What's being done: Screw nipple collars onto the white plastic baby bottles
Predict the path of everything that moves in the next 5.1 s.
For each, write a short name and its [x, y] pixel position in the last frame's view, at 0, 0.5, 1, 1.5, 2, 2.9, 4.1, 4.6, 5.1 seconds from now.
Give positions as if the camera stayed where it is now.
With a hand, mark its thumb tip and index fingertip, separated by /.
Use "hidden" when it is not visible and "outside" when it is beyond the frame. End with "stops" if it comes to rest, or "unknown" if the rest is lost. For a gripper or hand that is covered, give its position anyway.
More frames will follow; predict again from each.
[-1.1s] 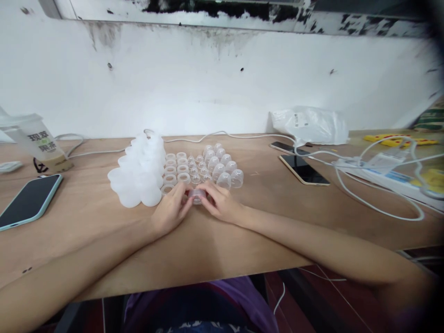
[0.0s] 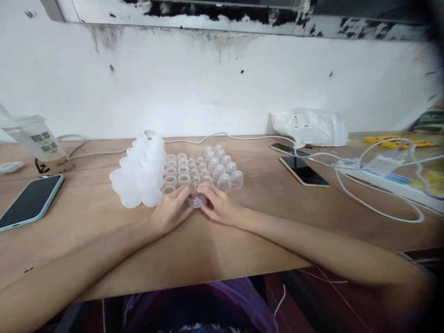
left hand: [192, 202]/[191, 200] [192, 203]/[192, 199] [191, 201]/[192, 196] [197, 203]/[196, 197] [196, 196]/[194, 194] [195, 192]/[194, 194] [194, 198]/[194, 192] stops
right hand: [204, 203]/[196, 197] [203, 203]/[196, 197] [202, 199]/[196, 191] [200, 203]/[196, 195] [201, 194]/[193, 189] [198, 193]/[191, 190] [200, 196]/[191, 187] stops

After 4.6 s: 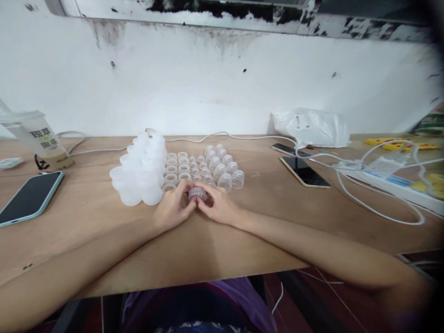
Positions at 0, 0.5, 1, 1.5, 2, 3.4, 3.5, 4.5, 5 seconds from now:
right hand: [199, 200]/[190, 187] [201, 198]/[190, 188] [204, 194]/[198, 181] [205, 192]/[203, 187] [204, 195]/[190, 186] [196, 192]/[196, 197] [196, 192]/[196, 198] [201, 198]/[192, 194] [200, 197]/[192, 193]

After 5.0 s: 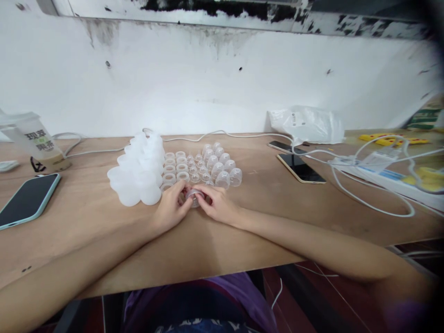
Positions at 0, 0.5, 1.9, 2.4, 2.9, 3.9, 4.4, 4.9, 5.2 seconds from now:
translucent screw collar ring: [195, 198] [195, 193] [196, 192] [196, 194] [211, 176] [211, 176] [208, 185] stops
clear silicone nipple: [195, 197] [195, 191] [200, 187] [200, 190] [216, 173] [217, 175] [214, 183] stops
white plastic baby bottle: [149, 188] [149, 188] [149, 188] [149, 188] [188, 184] [187, 186] [187, 191] stops
left hand: [192, 196]/[190, 196] [193, 196]/[192, 191] [156, 186]/[144, 161] [154, 187]/[144, 161] [194, 189]/[184, 166] [190, 196]/[189, 173] [191, 198]/[195, 182] [187, 200]/[192, 177] [187, 199]/[191, 177]
right hand: [198, 196]/[190, 192] [200, 193]/[192, 184] [196, 202]/[195, 180] [195, 204]/[194, 183] [209, 181]/[214, 168] [209, 184]/[208, 168] [210, 196]/[204, 183] [208, 181]/[201, 177] [206, 195]/[203, 179]

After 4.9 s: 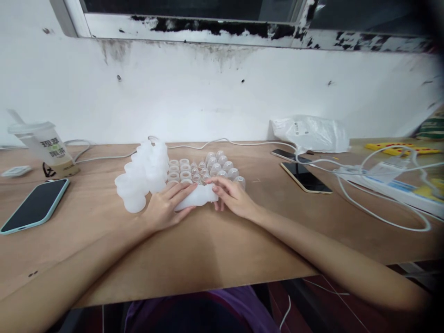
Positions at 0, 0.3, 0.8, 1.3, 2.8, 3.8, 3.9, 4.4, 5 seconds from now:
translucent screw collar ring: [211, 192] [210, 192] [211, 193] [211, 193] [210, 195] [208, 188] [208, 189] [200, 178] [197, 177]
clear silicone nipple: [218, 191] [218, 191] [219, 193] [219, 193] [218, 194] [216, 186] [217, 187] [207, 173] [204, 173]
white plastic baby bottle: [192, 197] [190, 197] [192, 197] [192, 198] [192, 200] [191, 195] [191, 195] [185, 189] [183, 188]
clear dome bottle cap: [239, 183] [239, 183] [239, 183] [239, 183] [239, 183] [238, 184] [239, 185] [241, 156] [218, 175]
left hand: [191, 207]/[196, 184] [190, 206]/[195, 184] [191, 208]/[197, 186] [192, 208]/[197, 185] [193, 210]/[196, 187] [192, 206]/[191, 183] [192, 206]/[191, 183] [188, 197]/[183, 177] [186, 196]/[181, 178]
right hand: [212, 189]/[205, 184] [209, 202]/[206, 187] [209, 203]/[208, 191] [208, 205]/[209, 194] [205, 201]/[208, 196] [240, 181]/[242, 177] [238, 182]/[239, 177] [243, 157]/[246, 145] [224, 177]/[222, 168]

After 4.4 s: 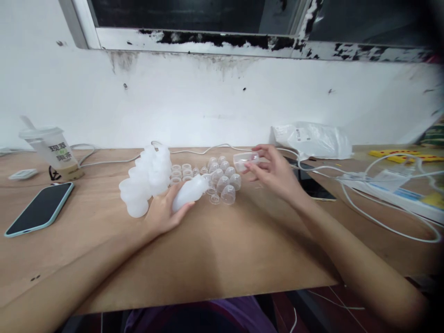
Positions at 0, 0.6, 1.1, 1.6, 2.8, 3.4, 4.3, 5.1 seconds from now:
translucent screw collar ring: [202, 183] [200, 183] [204, 187] [208, 192] [214, 192] [218, 186] [255, 153] [251, 153]
clear silicone nipple: [209, 179] [208, 178] [212, 185] [216, 189] [222, 187] [226, 179] [258, 146] [254, 145]
white plastic baby bottle: [187, 194] [186, 194] [189, 197] [190, 200] [192, 209] [200, 203] [251, 163] [247, 163]
clear dome bottle cap: [243, 163] [221, 181] [222, 184] [220, 190] [224, 185] [227, 178] [257, 145] [254, 144]
left hand: [190, 203]/[186, 183] [188, 202]/[184, 184] [190, 206]/[188, 186] [192, 209]/[192, 187] [196, 199]/[203, 210] [204, 206]/[198, 201] [200, 226]/[203, 227] [202, 226]/[204, 224]
right hand: [246, 164]/[248, 152] [226, 183]/[225, 174] [224, 189]/[221, 176] [219, 198]/[212, 180] [219, 197]/[214, 178] [206, 212]/[203, 186] [245, 169]/[253, 160] [250, 161]/[260, 154]

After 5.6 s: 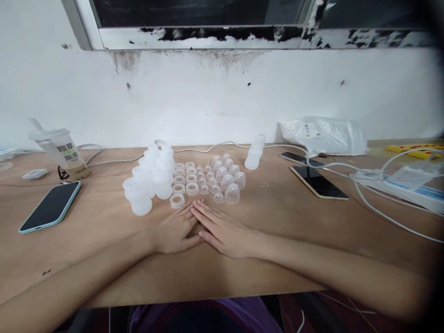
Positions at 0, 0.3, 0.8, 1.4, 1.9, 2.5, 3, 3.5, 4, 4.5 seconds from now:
translucent screw collar ring: [178, 201] [178, 201] [178, 201] [178, 201] [178, 199] [187, 202] [191, 202] [190, 194] [193, 195] [195, 196]
clear silicone nipple: [219, 197] [219, 197] [219, 197] [219, 197] [217, 199] [210, 204] [207, 208] [211, 196] [210, 191] [207, 190]
left hand: [205, 239]/[209, 212] [204, 238]/[209, 207] [203, 237]/[207, 206] [203, 235]/[207, 208] [188, 210]/[192, 204] [188, 210]/[193, 199] [194, 208]/[194, 194] [192, 203]/[190, 188] [197, 203]/[194, 188] [199, 204]/[196, 189]
right hand: [200, 238]/[191, 212] [202, 231]/[197, 204] [202, 232]/[201, 206] [202, 229]/[201, 208] [227, 203]/[222, 201] [217, 205]/[206, 205] [205, 213]/[203, 207] [208, 201]/[206, 193] [210, 192]/[206, 184] [207, 191]/[208, 189]

